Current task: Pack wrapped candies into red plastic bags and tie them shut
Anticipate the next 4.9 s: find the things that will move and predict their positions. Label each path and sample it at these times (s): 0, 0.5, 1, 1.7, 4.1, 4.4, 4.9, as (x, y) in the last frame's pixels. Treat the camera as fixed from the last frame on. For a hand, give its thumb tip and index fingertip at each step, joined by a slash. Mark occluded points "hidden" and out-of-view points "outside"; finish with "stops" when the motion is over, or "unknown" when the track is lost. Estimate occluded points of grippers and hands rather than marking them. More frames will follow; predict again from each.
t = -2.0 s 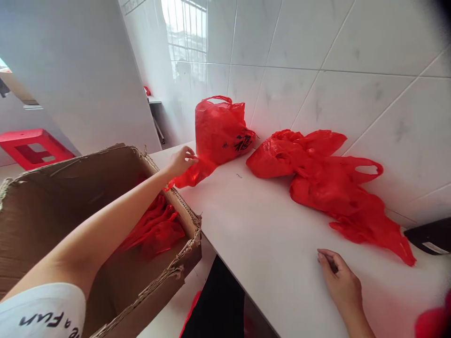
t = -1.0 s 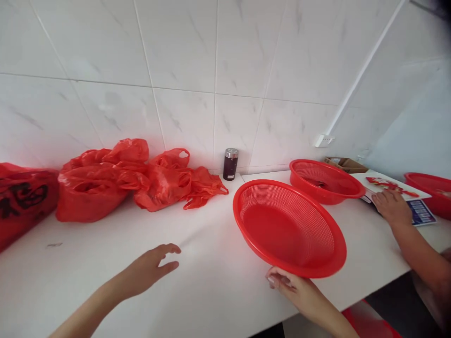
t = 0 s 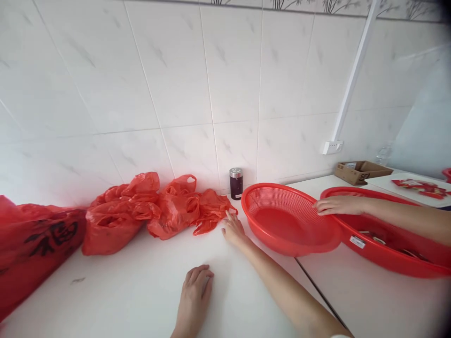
red plastic bag: (214, 216) (219, 217) (212, 267) (206, 315) (243, 330) (252, 321) (243, 314)
handful of red wrapped candies: (377, 239) (377, 239) (377, 239) (377, 239) (305, 233) (280, 241) (229, 307)
left hand: (212, 281)/(216, 280) (208, 278)/(209, 265) (220, 272)/(224, 262) (183, 294)/(187, 274) (197, 321)/(202, 287) (209, 322)/(210, 281) (200, 316)/(201, 277)
right hand: (223, 230)/(220, 223) (236, 197)/(234, 192) (218, 267)/(212, 245) (224, 313)/(215, 306) (308, 243)/(298, 234) (277, 249)/(264, 237) (269, 245)/(259, 238)

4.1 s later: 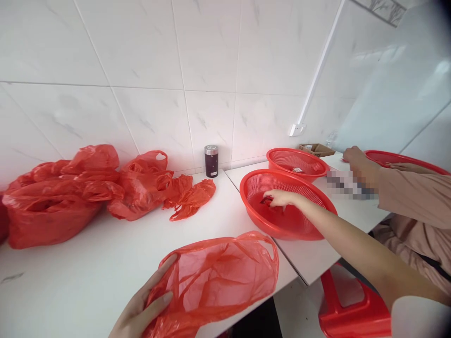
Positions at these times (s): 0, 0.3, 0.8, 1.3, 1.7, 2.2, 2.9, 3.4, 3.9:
red plastic bag: (215, 280) (223, 272) (216, 268) (215, 273) (210, 286) (207, 270) (198, 278) (173, 254) (165, 245)
handful of red wrapped candies: (270, 201) (251, 206) (203, 266) (203, 266) (203, 266) (200, 270) (192, 274) hidden hidden
small dark red wrapped candy: hidden hidden hidden hidden (182, 309) (176, 288) (164, 286) hidden hidden
left hand: (171, 282)/(176, 255) (184, 280)/(185, 249) (175, 278)/(175, 247) (159, 307)/(148, 273) (159, 306)/(159, 322) (154, 306)/(160, 276) (116, 316)/(119, 318) (75, 195)/(82, 212) (165, 222)/(168, 191)
right hand: (271, 209)/(264, 203) (247, 213)/(236, 205) (240, 212)/(231, 207) unknown

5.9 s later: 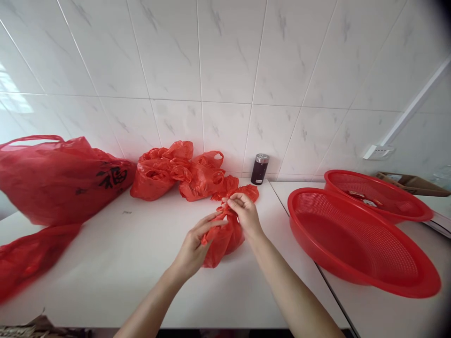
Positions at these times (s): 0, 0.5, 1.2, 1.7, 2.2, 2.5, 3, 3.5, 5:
red plastic bag: (223, 238) (218, 249) (217, 241) (216, 238) (217, 233) (213, 234) (211, 233) (214, 229) (35, 263)
left hand: (213, 229)/(226, 219) (201, 237)/(208, 228) (200, 230)/(207, 219) (198, 224)/(201, 219) (200, 220)/(202, 219) (201, 218)/(200, 223) (189, 216)/(192, 221) (180, 214)/(183, 206) (38, 232)/(32, 234)
right hand: (230, 199)/(232, 200) (230, 217)/(227, 214) (232, 215)/(228, 210) (231, 210)/(229, 208) (229, 207)/(226, 209) (218, 217)/(219, 217) (239, 207)/(233, 213) (242, 206)/(237, 212) (232, 211)/(232, 213)

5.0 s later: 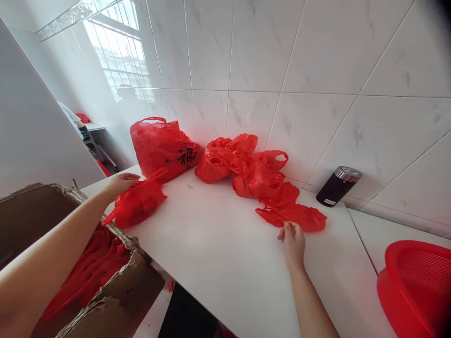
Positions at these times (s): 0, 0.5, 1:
right hand: (285, 222)/(284, 225) (284, 222)/(283, 225) (276, 226)/(275, 220)

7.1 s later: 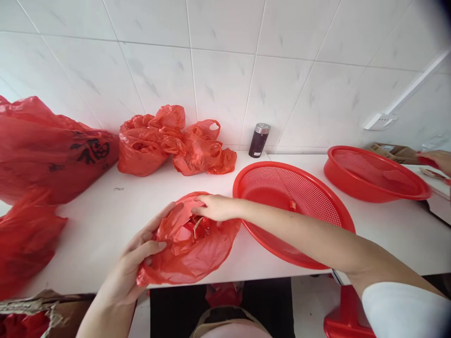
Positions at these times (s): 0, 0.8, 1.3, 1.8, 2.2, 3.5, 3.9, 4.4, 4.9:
red plastic bag: (192, 241) (196, 243) (191, 244) (191, 244) (186, 246) (216, 240) (202, 226) (219, 217) (214, 223)
red plastic colander basket: (292, 212) (292, 212) (292, 212) (306, 188) (316, 179) stops
handful of red and gold wrapped candies: (196, 225) (202, 231) (202, 231) (202, 231) (202, 231) (221, 252) hidden hidden hidden
small red wrapped candy: (292, 204) (262, 196) hidden hidden hidden hidden hidden hidden hidden
left hand: (171, 239)/(172, 206) (168, 253)/(165, 233) (145, 253)/(146, 245) (154, 245)/(150, 229) (158, 262)/(153, 250) (232, 203)/(229, 186) (204, 173)/(207, 195) (193, 198)/(210, 190) (191, 221)/(200, 213)
right hand: (194, 212)/(196, 207) (267, 195)/(263, 193) (233, 228)/(223, 223) (298, 217)/(276, 202) (218, 246)/(217, 231) (220, 171)/(225, 163) (220, 196)/(220, 194) (213, 184)/(203, 180) (231, 182)/(237, 188)

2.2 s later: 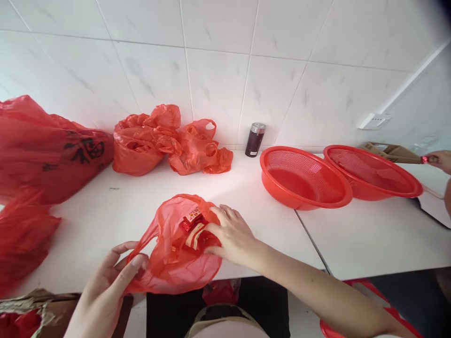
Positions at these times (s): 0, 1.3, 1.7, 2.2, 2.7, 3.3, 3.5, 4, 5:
red plastic bag: (180, 244) (203, 236) (192, 224) (212, 216) (208, 221) (209, 214) (210, 209) (210, 201) (211, 200)
handful of red and gold wrapped candies: (196, 232) (203, 246) hidden hidden hidden hidden hidden hidden hidden
left hand: (150, 260)/(147, 248) (220, 201)/(220, 184) (195, 172)/(198, 193) (186, 196)/(203, 188) (184, 220)/(194, 212) (194, 196)/(197, 203) (192, 188)/(194, 199) (197, 191)/(193, 192) (201, 185)/(200, 178)
right hand: (213, 244)/(212, 230) (205, 168)/(209, 161) (209, 194)/(210, 192) (206, 183)/(196, 179) (225, 181)/(232, 187) (216, 195)/(218, 197) (223, 186)/(225, 189) (224, 184)/(225, 185) (235, 177)/(237, 180)

